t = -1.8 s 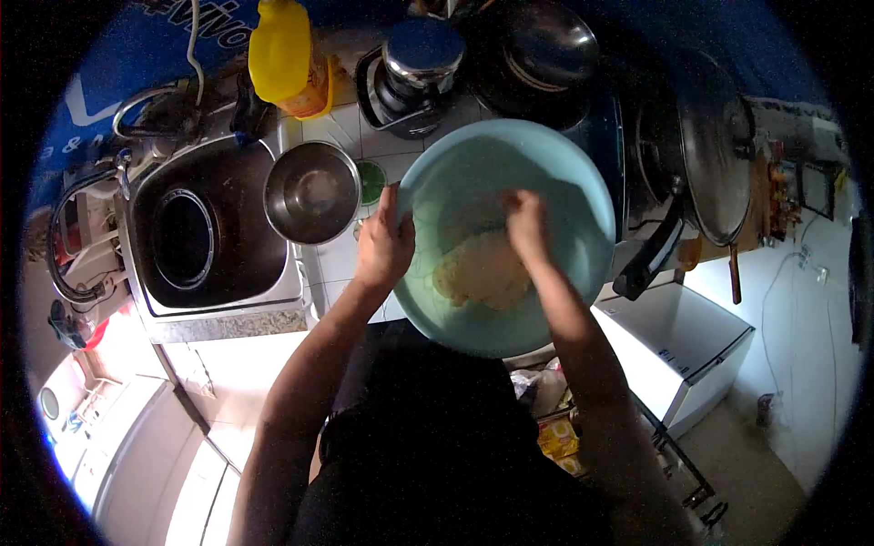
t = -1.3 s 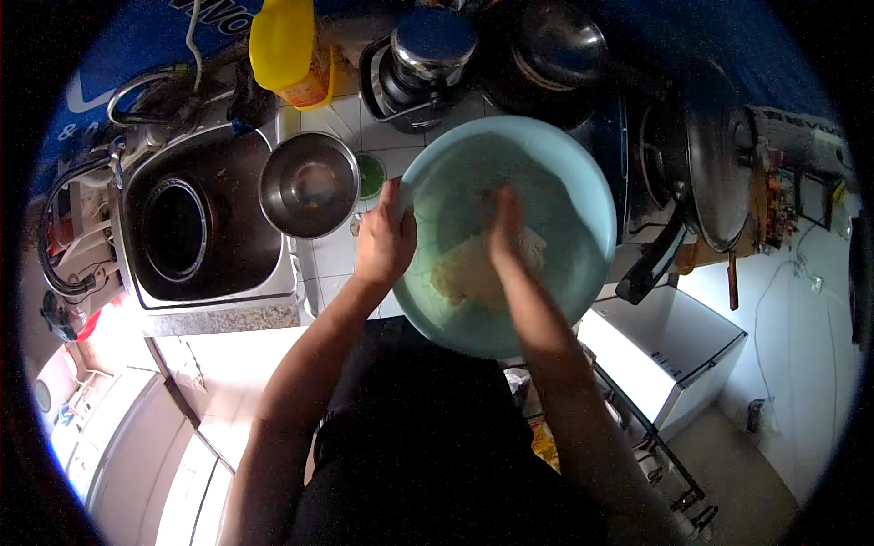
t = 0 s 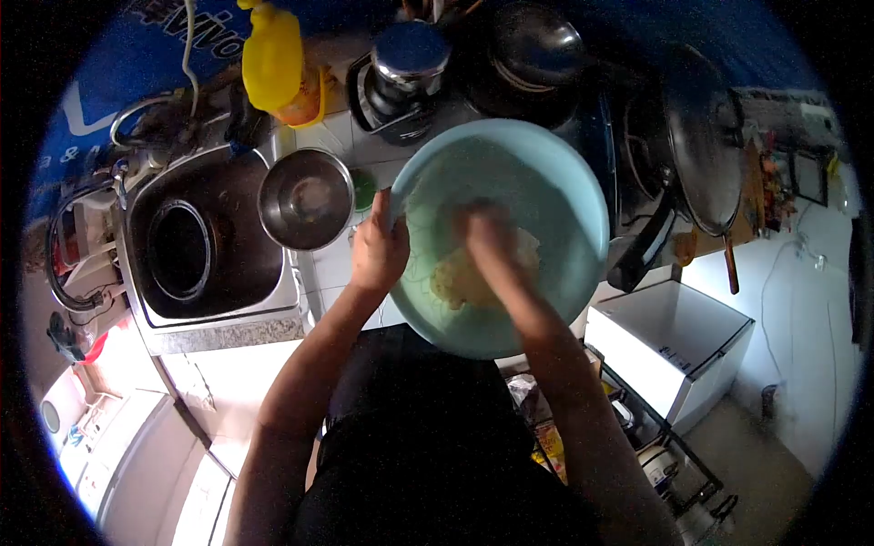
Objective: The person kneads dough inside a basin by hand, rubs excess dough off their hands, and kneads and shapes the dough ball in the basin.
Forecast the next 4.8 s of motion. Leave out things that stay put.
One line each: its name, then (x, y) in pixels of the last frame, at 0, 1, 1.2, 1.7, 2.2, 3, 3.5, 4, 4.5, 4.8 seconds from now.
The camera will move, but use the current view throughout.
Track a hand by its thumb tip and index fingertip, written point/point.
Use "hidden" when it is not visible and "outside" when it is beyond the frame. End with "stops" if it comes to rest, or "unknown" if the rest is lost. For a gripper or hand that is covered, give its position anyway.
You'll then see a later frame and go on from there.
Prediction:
pale dough ball: (478, 272) (455, 226) (455, 221) (461, 277) (473, 210) (488, 199) stops
right hand: (457, 220)/(464, 217) (450, 180)/(471, 174) (461, 171)/(478, 175) (443, 269)/(453, 251) (481, 158)/(479, 162) (504, 257)/(506, 248) (453, 256)/(455, 252) (464, 255)/(458, 242) (448, 248)/(447, 233) (457, 256)/(455, 243)

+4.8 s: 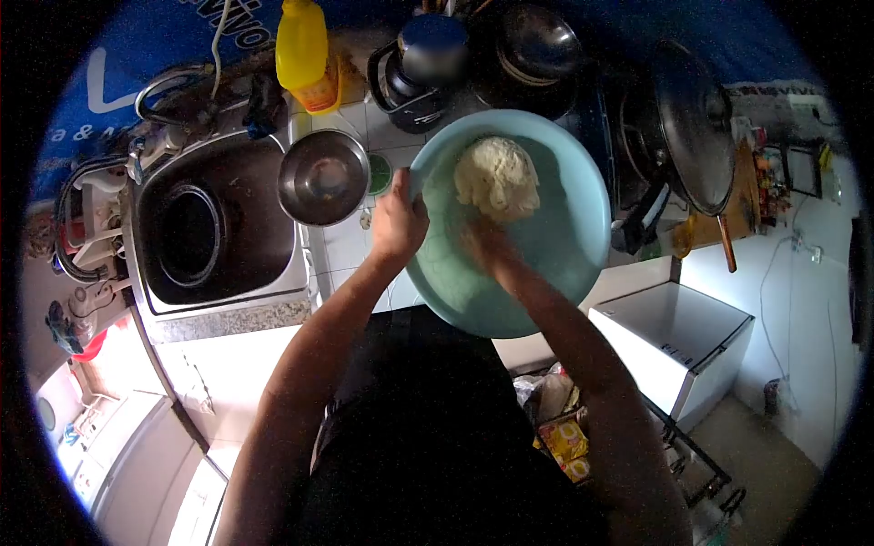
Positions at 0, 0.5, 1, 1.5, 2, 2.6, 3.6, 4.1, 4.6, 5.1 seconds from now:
right hand: (465, 241)/(462, 229) (532, 204)/(532, 196) (530, 207)/(522, 189) (499, 278)/(500, 268) (499, 246)/(496, 237) (517, 253)/(519, 239) (461, 238)/(459, 228) (479, 250)/(478, 244) (474, 252)/(476, 250) (486, 238)/(488, 234)

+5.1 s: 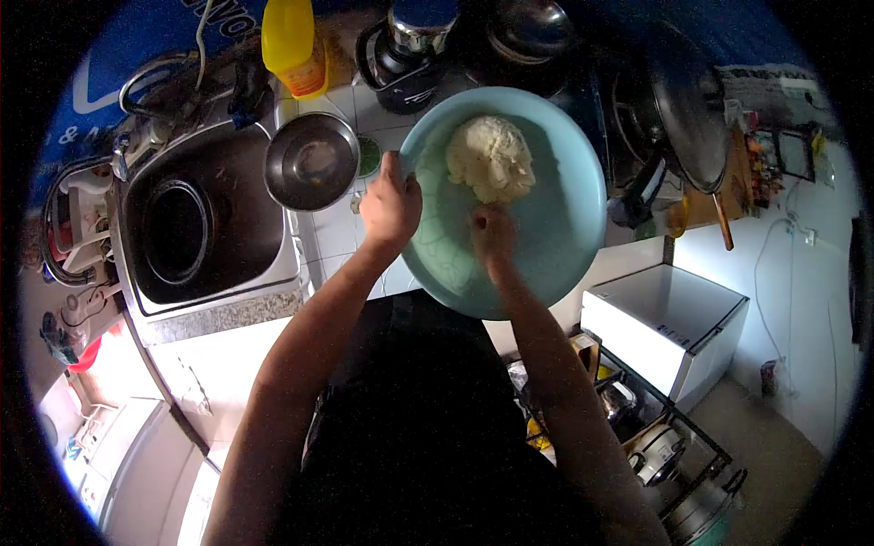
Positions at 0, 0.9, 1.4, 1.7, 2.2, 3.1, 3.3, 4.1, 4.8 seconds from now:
pale dough ball: (490, 158) (490, 158) (490, 158) (490, 158) (488, 220) (480, 210) (477, 215) (473, 189) (481, 187)
light blue plastic basin: (500, 203) (502, 202) (502, 200) (502, 200) (500, 198) (505, 197) (504, 197) (508, 188) (503, 198)
left hand: (410, 178)/(397, 160) (409, 179)/(400, 164) (408, 178)/(398, 163) (409, 179)/(399, 162) (405, 179)/(397, 158) (411, 180)/(398, 150) (410, 180)/(399, 151) (412, 185)/(402, 154) (397, 188)/(375, 159)
right hand: (480, 219)/(482, 215) (516, 153)/(518, 148) (518, 181)/(509, 157) (531, 127)/(526, 124) (480, 226)/(481, 209) (530, 177)/(532, 171) (521, 199)/(516, 199) (462, 179)/(470, 174) (473, 200)/(497, 153)

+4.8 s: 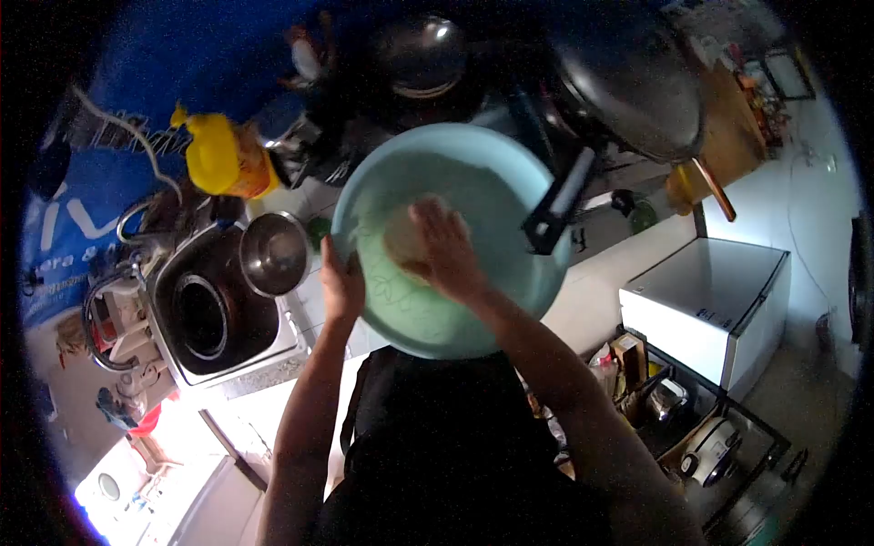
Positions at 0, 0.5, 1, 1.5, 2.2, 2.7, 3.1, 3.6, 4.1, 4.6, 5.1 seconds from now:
pale dough ball: (418, 239) (427, 239) (427, 239) (427, 239) (427, 239) (427, 239) (427, 239) (427, 239) (427, 239) (450, 280) (467, 290)
left hand: (349, 258)/(326, 237) (389, 325)/(371, 310) (382, 388)/(369, 376) (518, 346)/(499, 348) (611, 329)/(597, 337) (620, 343)/(615, 346) (576, 382)/(569, 379) (516, 417)/(513, 412) (434, 414)/(436, 406) (368, 301)/(347, 292) (366, 299)/(329, 275)
right hand: (411, 255)/(419, 204) (602, 258)/(601, 244) (738, 252)/(734, 245) (736, 104)/(734, 104) (700, 54)/(700, 52) (717, 65)/(712, 59) (719, 141)/(713, 131) (589, 241)/(574, 234) (434, 173)/(426, 176) (465, 284)/(439, 257) (447, 280)/(452, 273)

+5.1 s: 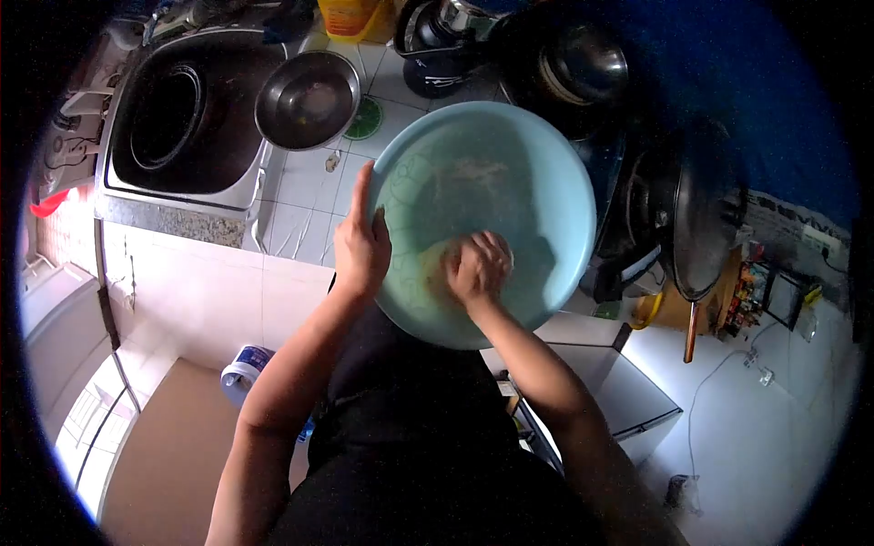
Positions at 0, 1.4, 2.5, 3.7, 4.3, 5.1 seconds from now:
pale dough ball: (459, 270) (444, 263) (467, 258) (486, 218) (414, 239) (437, 244)
light blue plastic basin: (481, 225) (471, 238) (458, 232) (460, 232) (450, 233) (456, 223)
left hand: (376, 215)/(365, 164) (369, 212)/(364, 164) (357, 218)/(348, 170) (360, 217)/(351, 169) (348, 212)/(339, 165) (349, 209)/(337, 161)
right hand: (456, 251)/(463, 247) (467, 276)/(464, 240) (467, 244)/(477, 224) (514, 198)/(528, 185) (371, 236)/(382, 214) (389, 232)/(401, 219)

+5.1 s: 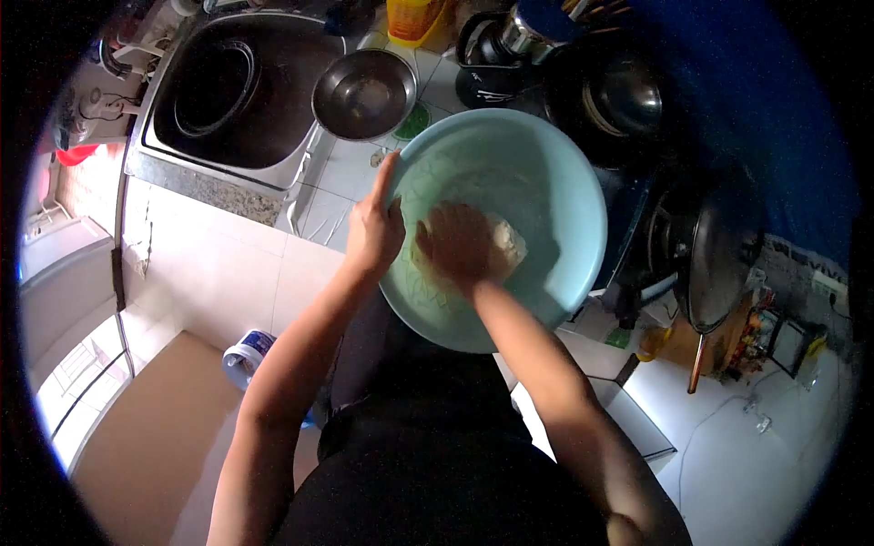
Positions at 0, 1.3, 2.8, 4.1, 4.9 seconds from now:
pale dough ball: (468, 250) (454, 188) (461, 277) (458, 257) (533, 220)
left hand: (393, 202)/(391, 154) (392, 191)/(392, 141) (404, 189)/(410, 142) (404, 193)/(412, 144) (413, 195)/(419, 147)
right hand: (426, 231)/(438, 221) (465, 137)/(471, 147) (453, 261)/(454, 246) (423, 218)/(427, 198) (569, 209)/(594, 195)

